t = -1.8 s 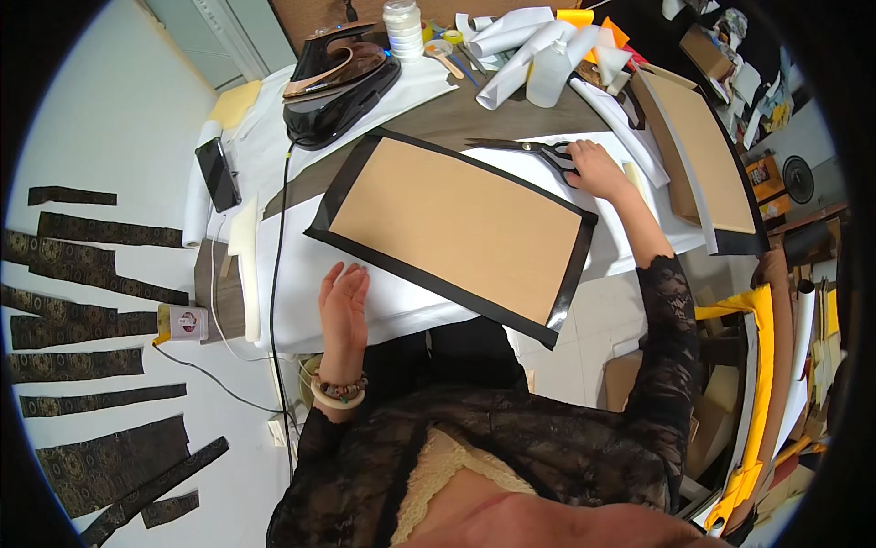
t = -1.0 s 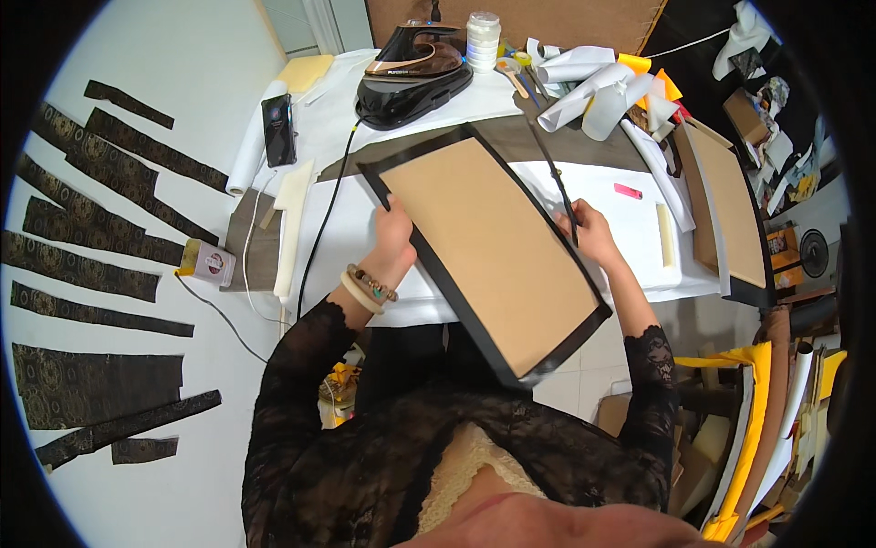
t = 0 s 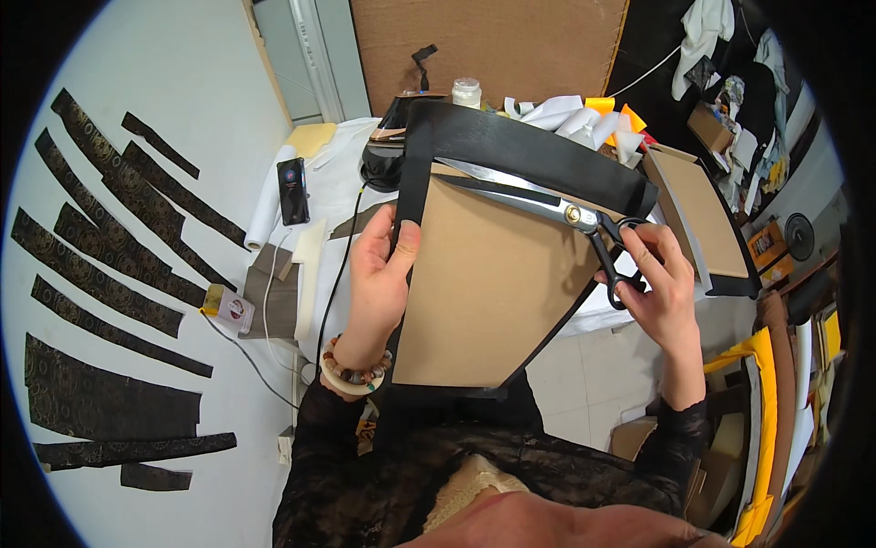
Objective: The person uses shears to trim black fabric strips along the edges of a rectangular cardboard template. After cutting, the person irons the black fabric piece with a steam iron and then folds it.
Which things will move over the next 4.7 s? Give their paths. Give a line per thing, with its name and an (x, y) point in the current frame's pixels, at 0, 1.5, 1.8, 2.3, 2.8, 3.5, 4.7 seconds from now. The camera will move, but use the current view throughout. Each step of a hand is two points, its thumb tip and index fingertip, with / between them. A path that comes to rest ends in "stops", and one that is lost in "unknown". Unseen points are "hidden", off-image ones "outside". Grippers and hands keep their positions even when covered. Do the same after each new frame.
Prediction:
cardboard template with black fabric edging: (500, 260) (507, 265) (509, 266) (508, 267) (510, 272) (512, 275) (501, 287)
large black-handled shears: (575, 215) (579, 216) (582, 221) (581, 224) (583, 226) (584, 229) (564, 118)
left hand: (419, 222)/(427, 216) (423, 232)/(436, 221) (427, 229)/(437, 224) (425, 234)/(434, 231) (432, 237)/(440, 234) (431, 239)/(439, 234) (449, 255)/(458, 253)
right hand: (614, 275)/(625, 230) (636, 273)/(638, 234) (642, 281)/(641, 238) (634, 277)/(638, 240) (634, 280)/(638, 243) (636, 282)/(639, 247) (542, 223)/(555, 201)

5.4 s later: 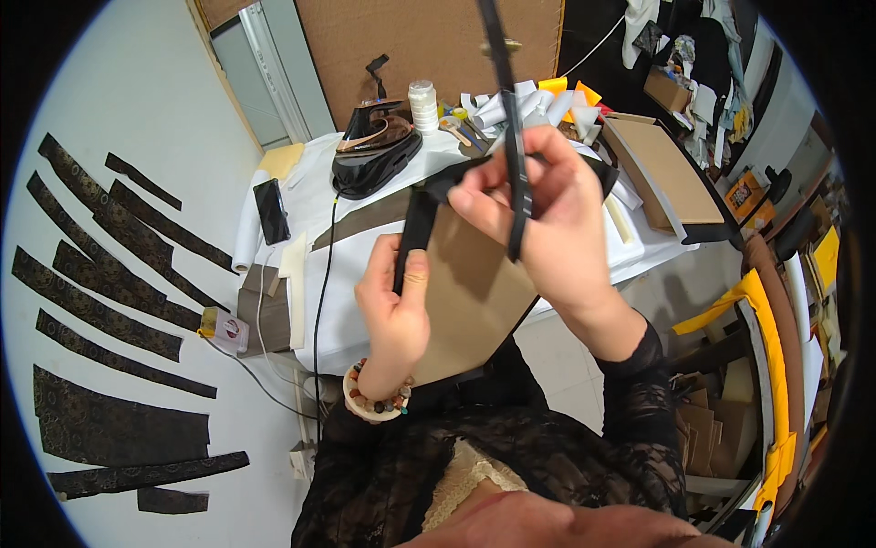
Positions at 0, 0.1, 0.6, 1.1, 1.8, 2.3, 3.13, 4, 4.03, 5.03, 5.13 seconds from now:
cardboard template with black fabric edging: (472, 274) (468, 274) (443, 270) (386, 239) (420, 231) (431, 250) (374, 292) (422, 275) (421, 275) (429, 270) (425, 284)
large black-handled shears: (502, 62) (550, 67) (685, 159) (554, 232) (538, 152) (584, 168) (462, 83) (514, 210) (515, 211) (550, 204) (557, 225)
small black fabric scrap: (442, 188) (465, 216) (637, 182) (550, 260) hidden hidden (551, 258) stops
left hand: (423, 250)/(422, 254) (414, 257)/(413, 253) (348, 242)/(351, 241) (273, 257)/(277, 246) (308, 254)/(311, 254) (286, 194)/(285, 192) (328, 74)/(352, 142) (242, 121)/(308, 160) (242, 125)/(308, 161) (247, 156)/(325, 189) (244, 157)/(321, 193)
right hand: (458, 197)/(501, 160) (490, 218)/(531, 179) (638, 196)/(659, 192) (553, 264)/(570, 259) (508, 232)/(533, 219) (545, 239)/(571, 230) (458, 152)/(480, 137) (539, 294)/(555, 243) (540, 297)/(554, 246) (587, 292)/(600, 239) (603, 291)/(614, 235)

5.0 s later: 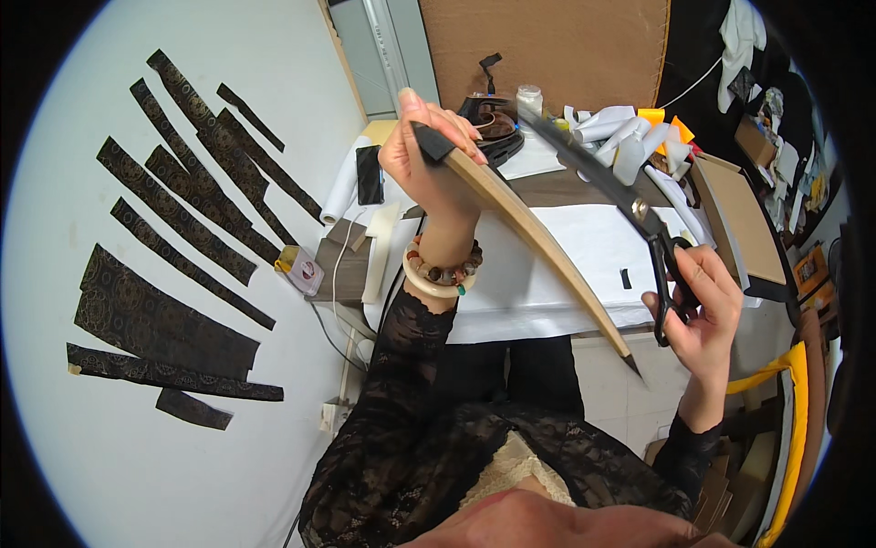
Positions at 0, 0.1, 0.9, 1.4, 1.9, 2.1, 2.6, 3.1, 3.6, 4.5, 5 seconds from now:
cardboard template with black fabric edging: (531, 236) (525, 247) (511, 268) (508, 249) (390, 200) (412, 205) (495, 218) (498, 279) (512, 284) (536, 265) (531, 268)
large black-handled shears: (638, 210) (641, 230) (584, 260) (604, 255) (660, 151) (601, 157) (642, 218) (625, 292) (637, 367) (617, 371) (611, 376)
left hand: (396, 101)/(457, 146) (392, 102)/(453, 149) (388, 125)/(446, 162) (377, 119)/(432, 157) (465, 20)/(432, 73) (525, 49)/(508, 86) (417, 101)/(464, 116) (519, 184)/(506, 195) (537, 221)/(530, 211) (595, 297)/(592, 292) (593, 298)/(596, 290)
right hand: (655, 298)/(675, 249) (669, 299)/(687, 248) (611, 340)/(630, 293) (628, 335)/(647, 283) (653, 240)/(675, 201) (561, 229)/(580, 202) (576, 239)/(591, 240) (591, 332)/(604, 334) (620, 403)/(633, 394) (621, 411)/(633, 393) (609, 411)/(619, 401)

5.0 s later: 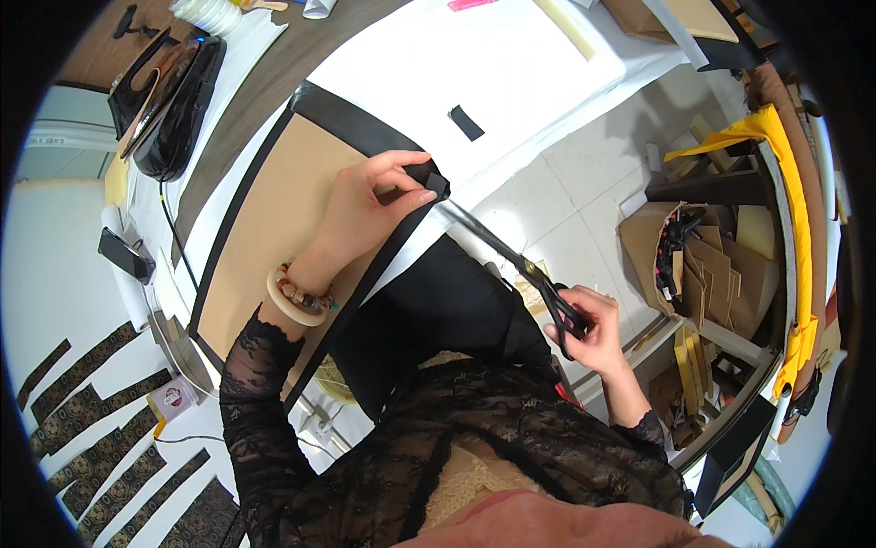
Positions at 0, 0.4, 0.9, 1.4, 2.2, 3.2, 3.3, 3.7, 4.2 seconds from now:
large black-handled shears: (527, 267) (516, 123) (491, 117) (568, 235) (521, 252) (527, 260) stops
left hand: (430, 191)/(428, 172) (432, 182)/(424, 184) (425, 188)/(417, 185) (433, 181)/(426, 179) (440, 173)/(433, 174) stops
right hand: (548, 323)/(557, 298) (470, 199)/(512, 183) (457, 185)/(489, 173) (579, 296)/(594, 262) (549, 316)/(560, 278) (556, 321)/(561, 285) stops

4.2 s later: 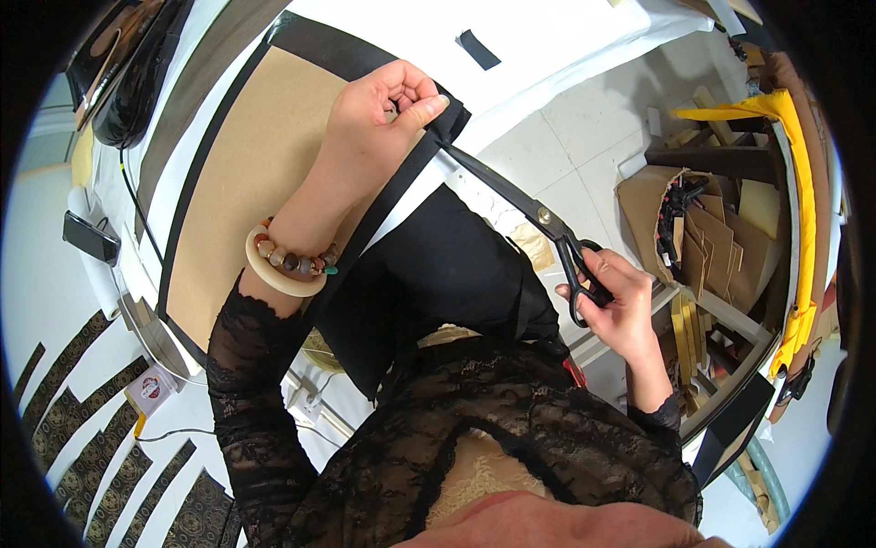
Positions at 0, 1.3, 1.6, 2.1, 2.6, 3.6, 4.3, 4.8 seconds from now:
cardboard template with black fabric edging: (279, 173) (279, 170) (279, 170) (279, 172) (278, 171) (278, 171) (267, 220) (240, 231)
large black-handled shears: (543, 216) (540, 209) (534, 204) (535, 203) (535, 201) (592, 159) (550, 131) (425, 199)
small black fabric scrap: hidden hidden hidden hidden (444, 106) (476, 51) stops
left hand: (441, 102)/(433, 108) (438, 103)/(431, 108) (441, 102)/(434, 106) (445, 99)/(436, 105) (435, 89)/(431, 94) (454, 67)/(434, 53) (317, 304)/(340, 294) (303, 309)/(313, 286)
right hand: (574, 289)/(581, 251) (572, 290)/(587, 245) (569, 282)/(579, 241) (570, 279)/(575, 239) (574, 270)/(579, 237) (584, 234)/(596, 209) (557, 216)/(560, 190) (483, 283)/(469, 241)

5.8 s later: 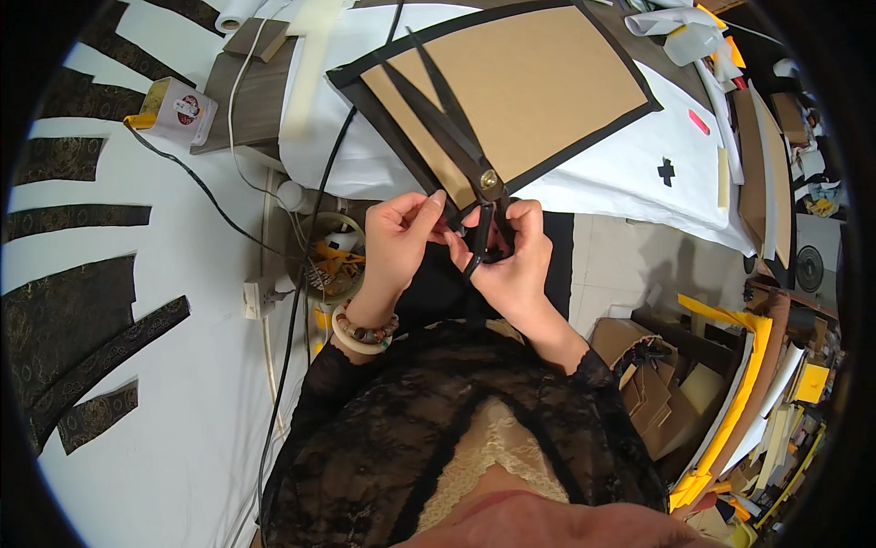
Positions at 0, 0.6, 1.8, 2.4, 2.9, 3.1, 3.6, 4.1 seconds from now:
cardboard template with black fabric edging: (495, 99) (491, 99) (503, 107) (535, 102) (526, 106) (523, 110) (513, 120) (512, 119)
large black-handled shears: (487, 179) (521, 149) (561, 164) (604, 240) (586, 270) (578, 287) (574, 281) (571, 279)
left hand: (440, 196)/(446, 215) (434, 201)/(443, 221) (472, 198)/(475, 197) (504, 223)/(529, 203) (499, 223)/(526, 214) (509, 217)/(518, 208) (524, 204)/(523, 197) (527, 200)/(525, 193)
right hand: (451, 231)/(500, 219) (475, 209)/(507, 202) (499, 202)/(530, 204) (567, 275)/(590, 281) (570, 315)/(586, 308) (583, 335)/(597, 316) (587, 340)/(603, 307) (582, 335)/(599, 303)

